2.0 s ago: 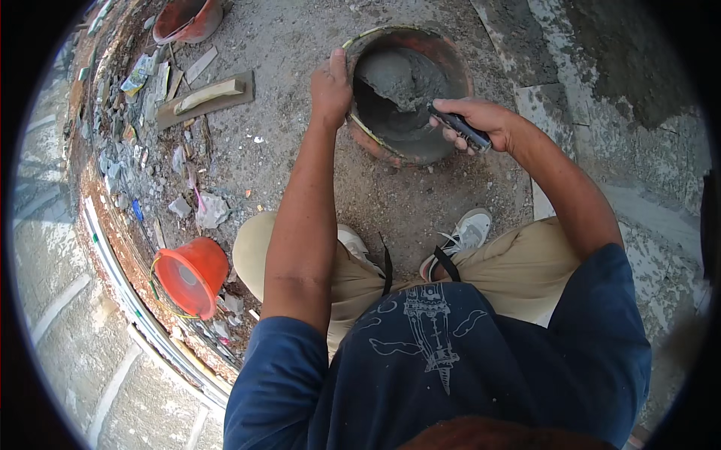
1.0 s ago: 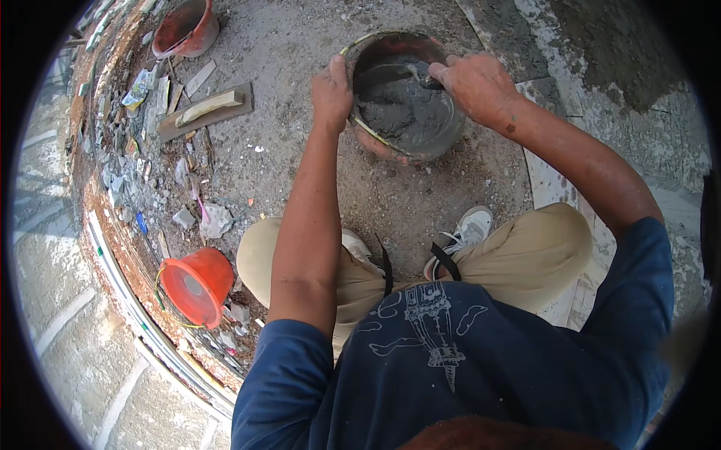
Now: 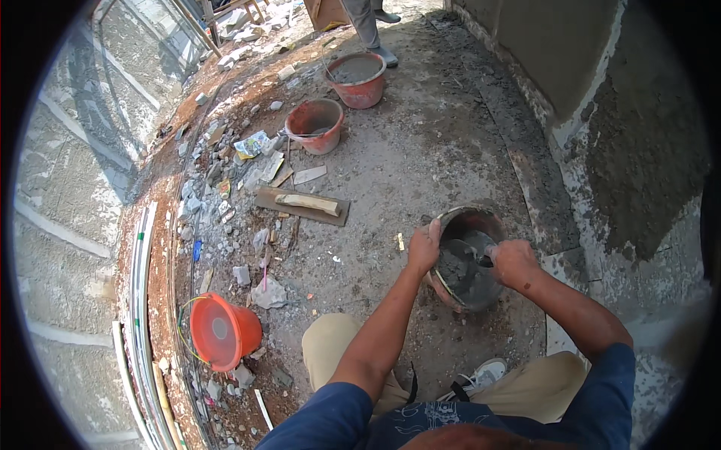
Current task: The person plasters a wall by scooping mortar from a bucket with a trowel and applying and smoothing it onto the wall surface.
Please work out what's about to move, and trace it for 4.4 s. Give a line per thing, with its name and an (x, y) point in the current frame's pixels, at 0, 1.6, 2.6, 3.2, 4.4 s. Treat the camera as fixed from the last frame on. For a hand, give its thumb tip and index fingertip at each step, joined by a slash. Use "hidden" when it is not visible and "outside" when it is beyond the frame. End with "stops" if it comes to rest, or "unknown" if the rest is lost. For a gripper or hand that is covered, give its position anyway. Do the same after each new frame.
steel trowel with dark handle: (477, 260) (485, 280) (541, 379) hidden (666, 322)
left hand: (437, 218)/(438, 232) (444, 216)/(442, 237) (354, 369)/(331, 337) (276, 440)/(257, 432) outside/(322, 438)
right hand: (501, 259)/(498, 255) (498, 292)/(500, 277) (567, 413)/(563, 387) unknown

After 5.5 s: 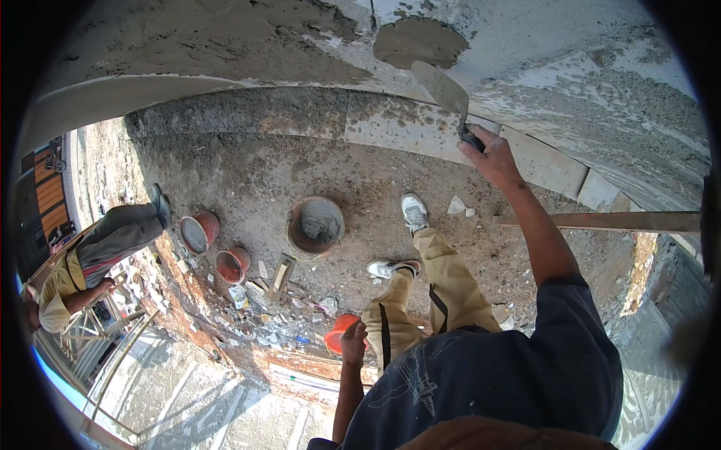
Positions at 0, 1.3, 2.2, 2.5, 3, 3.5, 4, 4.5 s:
mortar-caked red bucket with yellow handle: (315, 226) (315, 226) (313, 230) (309, 229) (324, 294) (323, 373) (352, 333) (391, 315)
steel trowel with dark handle: (454, 101) (495, 104) (326, 213) (329, 196) (369, 265) (344, 352) (550, 58) (431, 104)
left hand: (360, 320)/(362, 320) (365, 310)/(366, 311) (333, 237)/(333, 234) (333, 230)/(332, 230) (358, 298)/(338, 286) (341, 385)/(319, 373) (357, 358)/(354, 353) (384, 346)/(368, 335)
right hand: (462, 144)/(469, 128) (501, 140)/(506, 126) (337, 210)/(333, 206) (346, 192)/(338, 185) (380, 265)/(371, 256) (379, 350)/(368, 331) (645, 140)/(611, 87) (464, 127)/(458, 106)

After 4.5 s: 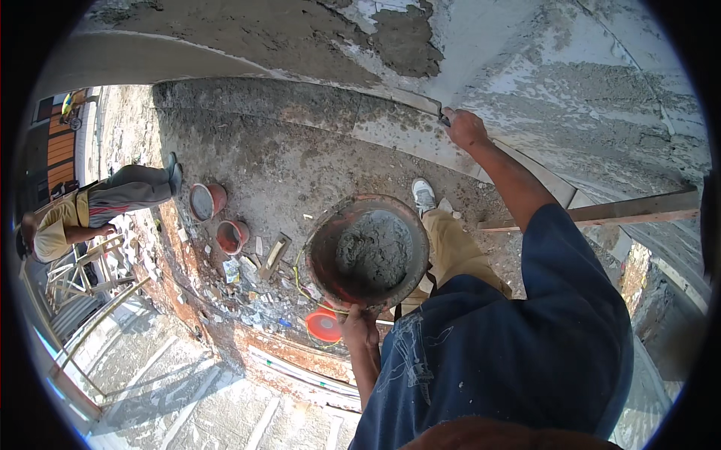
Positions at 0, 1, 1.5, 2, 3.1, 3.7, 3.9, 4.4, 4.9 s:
mortar-caked red bucket with yellow handle: (367, 253) (367, 244) (375, 230) (373, 219) (335, 269) stops
steel trowel with dark handle: (424, 105) (451, 71) (414, 71) (492, 88) (414, 122) (433, 99) (425, 55) (437, 62) outside
left hand: (360, 302)/(346, 290) (360, 297)/(349, 288) (364, 291)/(348, 279) (360, 268)/(336, 251) (336, 302)/(309, 288) (340, 312)/(332, 303) (332, 305)/(327, 300) (343, 292)/(321, 278) (344, 292)/(322, 277)
right hand: (449, 125)/(445, 108) (472, 107)/(475, 91) (433, 97)/(434, 83) (498, 133)/(504, 115) (441, 119)/(441, 111) (466, 125)/(460, 107) (458, 80)/(454, 58) (468, 105)/(466, 80) (505, 59)/(501, 32)

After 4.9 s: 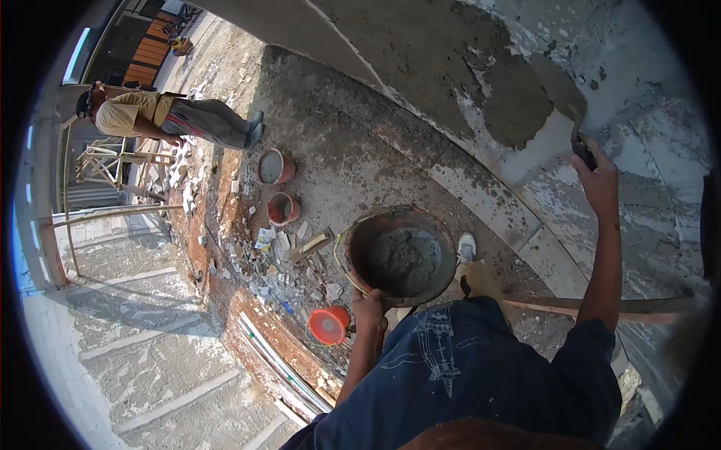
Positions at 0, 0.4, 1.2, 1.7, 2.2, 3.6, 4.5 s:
mortar-caked red bucket with yellow handle: (400, 256) (402, 247) (388, 237) (373, 267) (376, 278) (382, 262) (377, 237)
steel trowel with dark handle: (569, 103) (493, 187) (405, 258) (485, 128) (489, 184) (524, 96) (406, 237)
left hand: (381, 289)/(368, 270) (381, 281)/(368, 254) (361, 276)/(349, 246) (355, 302)/(336, 288) (357, 317)/(349, 306) (363, 302)/(343, 285) (351, 285)/(336, 247)
right hand: (574, 155)/(579, 134) (530, 224)/(529, 202) (428, 274)/(424, 252) (501, 137)/(507, 133) (497, 210)/(501, 194) (536, 129)/(541, 108) (429, 250)/(427, 226)

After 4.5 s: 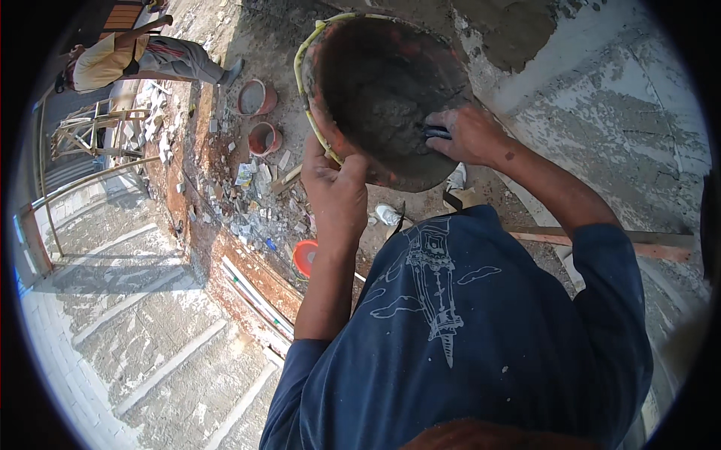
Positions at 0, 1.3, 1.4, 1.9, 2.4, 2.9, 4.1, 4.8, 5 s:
mortar-caked red bucket with yellow handle: (389, 101) (342, 182) (340, 183) (340, 187) (287, 160) (259, 108) outside outside (295, 1)
steel trowel with dark handle: (410, 125) (518, 22) (538, 26) (548, 34) (530, 52) (494, 47) outside outside (540, 17)
left hand: (357, 157)/(340, 115) (326, 225)/(325, 218) (322, 228)/(324, 226) (319, 232)/(319, 228) (261, 201)/(265, 198) (234, 131)/(233, 130) (257, 9)/(260, 8) stops
right hand: (436, 138)/(432, 115) (530, 54)/(536, 42) (555, 59)/(562, 48) (559, 72)/(565, 61) (517, 77)/(522, 77) (467, 63)/(492, 73) outside outside (506, 0)/(514, 12)

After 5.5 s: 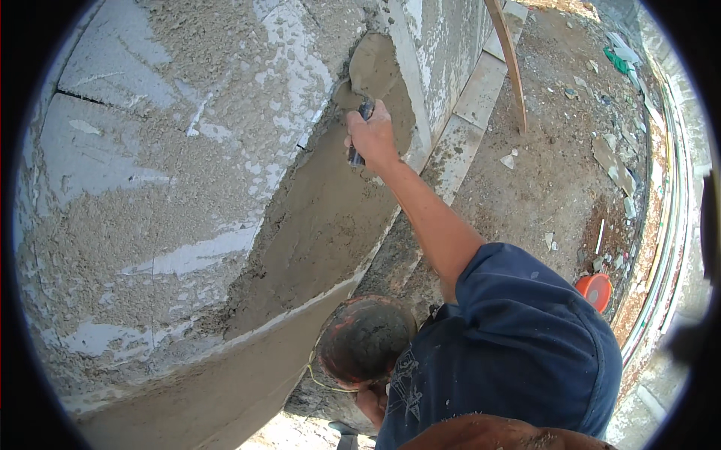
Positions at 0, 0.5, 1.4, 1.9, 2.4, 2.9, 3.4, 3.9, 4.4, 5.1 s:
mortar-caked red bucket with yellow handle: (366, 342) (364, 349) (365, 347) (365, 345) (365, 340) (336, 361) (330, 381) (339, 380) (352, 355) (353, 341)
steel trowel with dark handle: (371, 87) (369, 136) (385, 115) (335, 175) (342, 249) (327, 316) (343, 352) (362, 377) (486, 265) (372, 197)
left hand: (367, 379)/(367, 375) (369, 387)/(369, 383) (368, 384)/(368, 380) (363, 383)/(365, 379) (363, 378)/(348, 372) (344, 394)/(318, 381) (340, 409)/(317, 396) (348, 407)/(328, 399) (344, 388)/(334, 380) (343, 373)/(330, 367)
right hand: (356, 111)/(363, 109) (350, 147)/(357, 147) (367, 127)/(374, 128) (348, 201)/(356, 185) (379, 266)/(375, 244) (359, 327)/(351, 321) (376, 342)/(358, 331) (384, 383)/(377, 368) (487, 297)/(480, 275) (359, 247)/(370, 230)

